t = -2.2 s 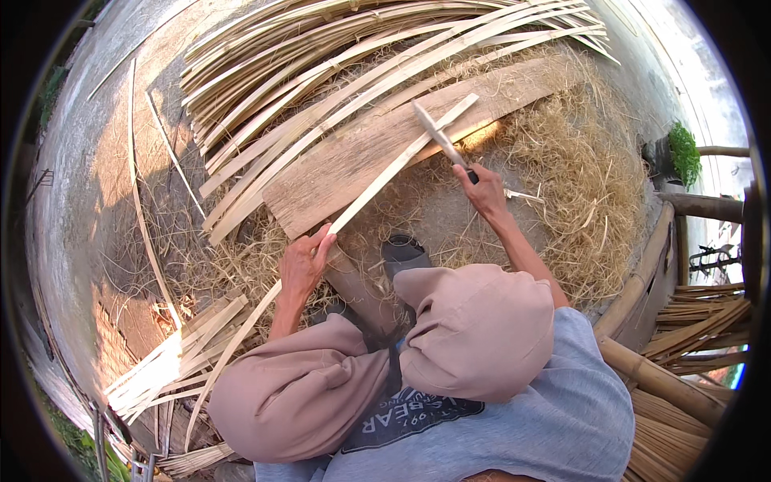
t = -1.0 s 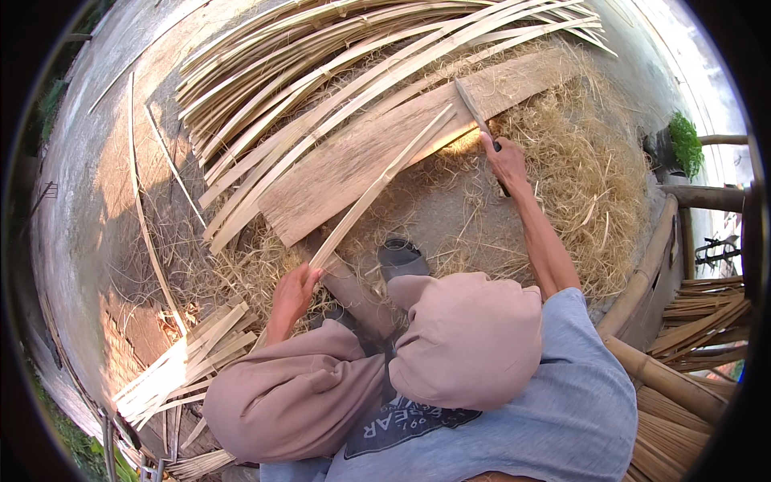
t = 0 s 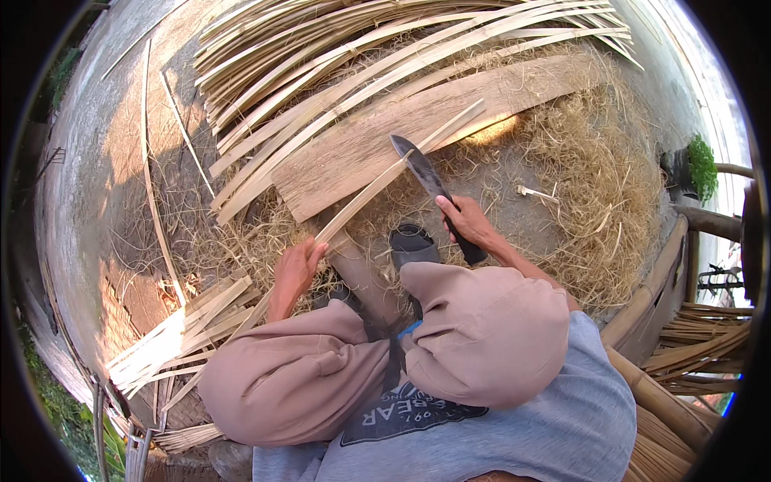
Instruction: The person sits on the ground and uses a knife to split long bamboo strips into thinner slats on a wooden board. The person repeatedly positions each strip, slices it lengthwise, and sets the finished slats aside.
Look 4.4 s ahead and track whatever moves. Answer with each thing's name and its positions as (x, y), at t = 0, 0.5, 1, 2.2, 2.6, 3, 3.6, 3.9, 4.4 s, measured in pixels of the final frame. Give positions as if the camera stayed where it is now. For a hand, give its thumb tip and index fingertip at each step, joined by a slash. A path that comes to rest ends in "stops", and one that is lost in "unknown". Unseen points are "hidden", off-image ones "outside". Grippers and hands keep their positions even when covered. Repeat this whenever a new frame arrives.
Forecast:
knife with black handle: (434, 188) (392, 223) (449, 129) (455, 130) (419, 182) (462, 134) (461, 162) (478, 153) (437, 176)
long pale bamboo strip: (325, 236) (330, 229) (316, 232) (341, 220) (345, 216) (341, 220) (340, 219) stops
left hand: (326, 245)/(312, 253) (333, 236)/(318, 243) (290, 269)/(285, 285) (328, 241)/(316, 263) (325, 249)/(313, 271) (311, 266)/(300, 285) (301, 267)/(293, 286) (294, 268)/(285, 288) (308, 256)/(301, 261)
right hand: (444, 191)/(446, 214) (416, 217)/(425, 233) (455, 165)/(469, 145) (454, 162)/(471, 170) (456, 171)/(474, 178) (477, 157)/(490, 169) (469, 168)/(474, 187) (463, 174)/(471, 192) (441, 196)/(448, 199)

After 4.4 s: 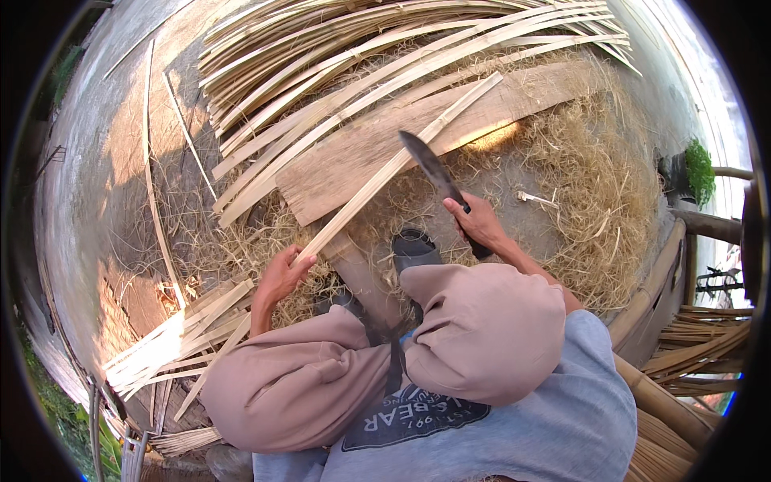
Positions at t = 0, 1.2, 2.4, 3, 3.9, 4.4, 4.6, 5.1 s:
knife with black handle: (441, 182) (462, 136) (525, 119) (456, 159) (397, 205) (454, 142) (482, 125) (533, 122)
long pale bamboo strip: (341, 219) (357, 209) (367, 207) (358, 211) (346, 216) (334, 228) (328, 240) (333, 229)
left hand: (312, 259)/(305, 264) (342, 225)/(340, 218) (352, 212)/(347, 245) (336, 222)/(325, 258) (348, 225)/(341, 210) (334, 233)/(330, 224) (332, 247)/(315, 261) (331, 239)/(315, 251)
right hand: (444, 201)/(452, 204) (464, 175)/(481, 175) (509, 128)/(510, 145) (479, 174)/(493, 178) (424, 220)/(439, 215) (473, 162)/(484, 167) (481, 158)/(492, 165) (514, 140)/(522, 153)

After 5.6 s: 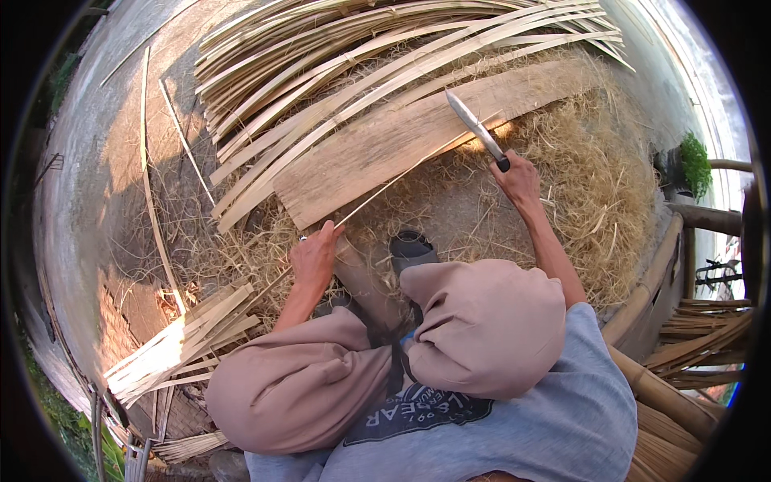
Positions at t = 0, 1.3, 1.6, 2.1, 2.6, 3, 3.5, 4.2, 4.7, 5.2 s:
knife with black handle: (481, 133) (509, 140) (389, 212) (512, 120) (497, 145) stops
long pale bamboo strip: (337, 225) (350, 217) (347, 216) (284, 254) (235, 255) (242, 267) (234, 288) (231, 286) (232, 288) (231, 306)
left hand: (340, 228)/(326, 236) (330, 239)/(329, 233) (333, 240)/(327, 240) (275, 273)/(272, 287) (252, 284)/(216, 268) (308, 235)/(280, 223) (282, 252)/(282, 246) (275, 276)/(294, 268) (246, 299)/(256, 290) (298, 279)/(304, 269)
right hand: (491, 166)/(506, 168) (492, 167)/(503, 177) (425, 222)/(438, 216) (495, 121)/(521, 108) (351, 198)/(358, 184) (352, 199)/(353, 193) (333, 236)/(351, 220) (330, 229)/(350, 204) (337, 229)/(354, 205) (323, 258)/(343, 249)

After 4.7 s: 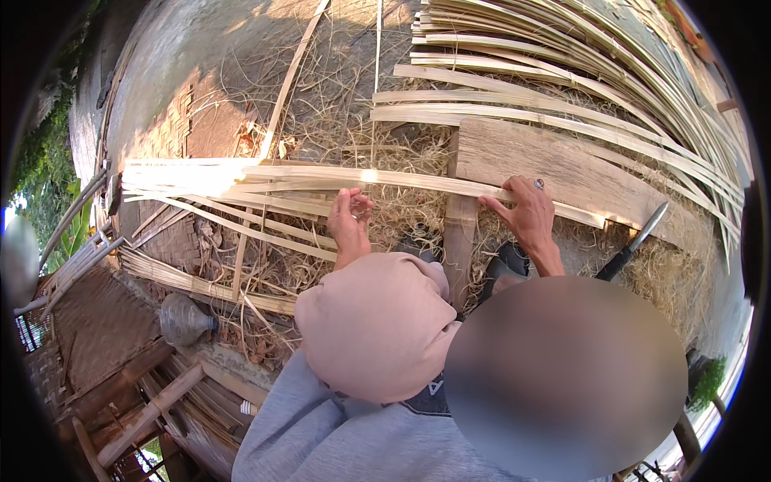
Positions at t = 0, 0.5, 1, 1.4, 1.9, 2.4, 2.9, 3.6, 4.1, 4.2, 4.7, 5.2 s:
knife with black handle: (635, 243) (635, 243) (635, 243) (635, 243) (635, 243) (635, 243) (635, 243) (638, 237) (640, 238) (641, 239) (642, 242) (562, 216)
long pale bamboo strip: (373, 177) (357, 191) (349, 180) (315, 186) (308, 197) (303, 203) (305, 187) (254, 169) (254, 169) hidden hidden hidden
long pale bamboo strip: (518, 99) (518, 99) (518, 99) (518, 99) (518, 99) (518, 99) (518, 99) (518, 99) (561, 97) (578, 101) (594, 185) (585, 181)
left hand: (343, 192)/(357, 192) (410, 212)/(416, 208) (338, 183)/(341, 182) (313, 196)/(321, 190) (404, 215)/(407, 213) (393, 219)/(396, 221) (387, 204)/(392, 207) (404, 117)/(401, 120) (437, 101)/(423, 96) (442, 100)/(424, 97) (481, 201)/(468, 197) (479, 206)/(479, 194)
right hand: (483, 201)/(508, 194) (452, 214)/(469, 220) (497, 185)/(501, 199) (469, 200)/(472, 219) (448, 216)/(446, 217) (457, 186)/(454, 194) (477, 181)/(473, 187) (617, 251)/(629, 257) (613, 252)/(625, 255) (612, 251)/(622, 255) (619, 249)/(613, 261) (546, 234)/(547, 249)

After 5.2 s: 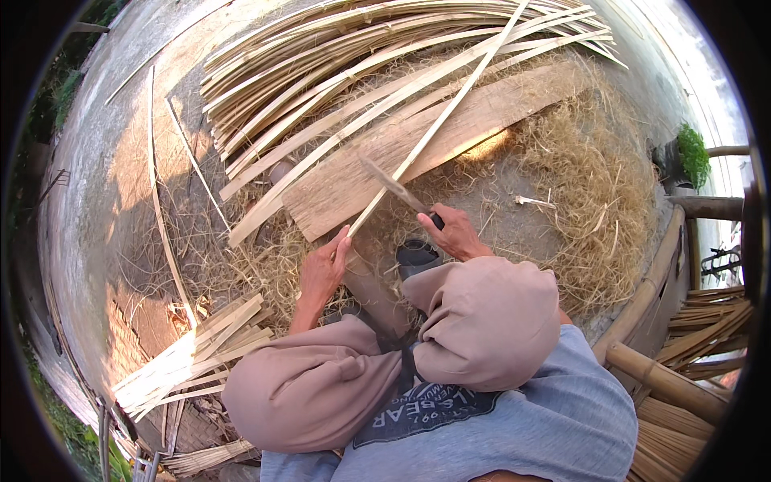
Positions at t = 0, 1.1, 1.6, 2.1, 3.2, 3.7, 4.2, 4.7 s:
knife with black handle: (407, 198) (411, 199) (506, 123) (455, 143) (514, 121) (486, 125) (428, 155) (444, 151)
long pale bamboo strip: (424, 141) (416, 161) (405, 172) (414, 157) (409, 171) (415, 158) (425, 143) (423, 150)
left hand: (349, 244)/(346, 233) (323, 279)/(322, 268) (277, 329)/(274, 317) (300, 304)/(295, 316) (269, 339)/(265, 351) (319, 260)/(318, 282) (348, 240)/(344, 265) (343, 249)/(340, 273)
right hand: (422, 214)/(438, 221) (443, 197)/(463, 200) (497, 140)/(507, 156) (455, 173)/(474, 187) (504, 130)/(515, 151) (479, 147)/(493, 162) (429, 192)/(449, 201) (456, 178)/(472, 186)

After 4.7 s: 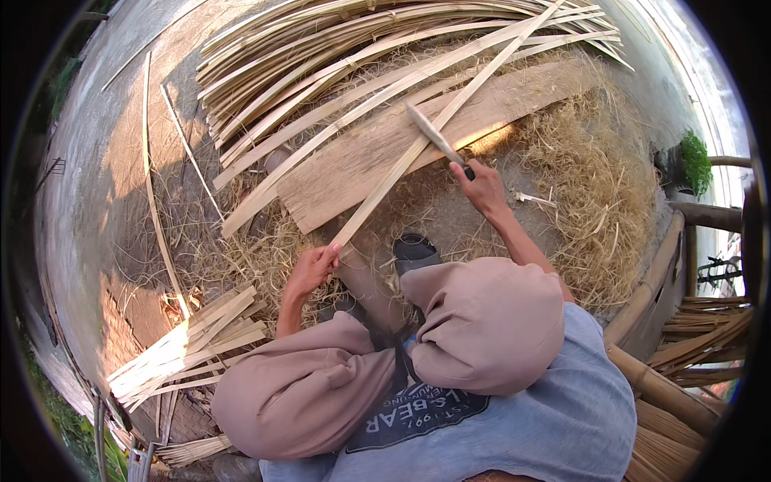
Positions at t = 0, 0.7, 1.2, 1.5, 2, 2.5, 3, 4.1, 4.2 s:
knife with black handle: (443, 145) (475, 130) (467, 141) (455, 156) (446, 162) (404, 211) (482, 124) (517, 100) (512, 101)
long pale bamboo strip: (422, 142) (437, 137) (437, 135) (446, 137) (437, 133) (435, 137) (441, 137) (426, 165) (420, 169)
left hand: (337, 243)/(333, 267) (345, 246)/(335, 254) (348, 247)/(342, 222) (351, 246)/(348, 222) (352, 243)/(345, 222) (356, 242)/(344, 249) (360, 246)/(347, 255) (278, 341)/(276, 353) (278, 341)/(275, 353)
right hand: (454, 172)/(470, 180) (492, 150)/(509, 169) (479, 164)/(495, 179) (443, 200)/(463, 199) (463, 182)/(477, 192) (436, 207)/(457, 209) (480, 149)/(495, 165) (519, 115)/(531, 134) (516, 117)/(529, 135)

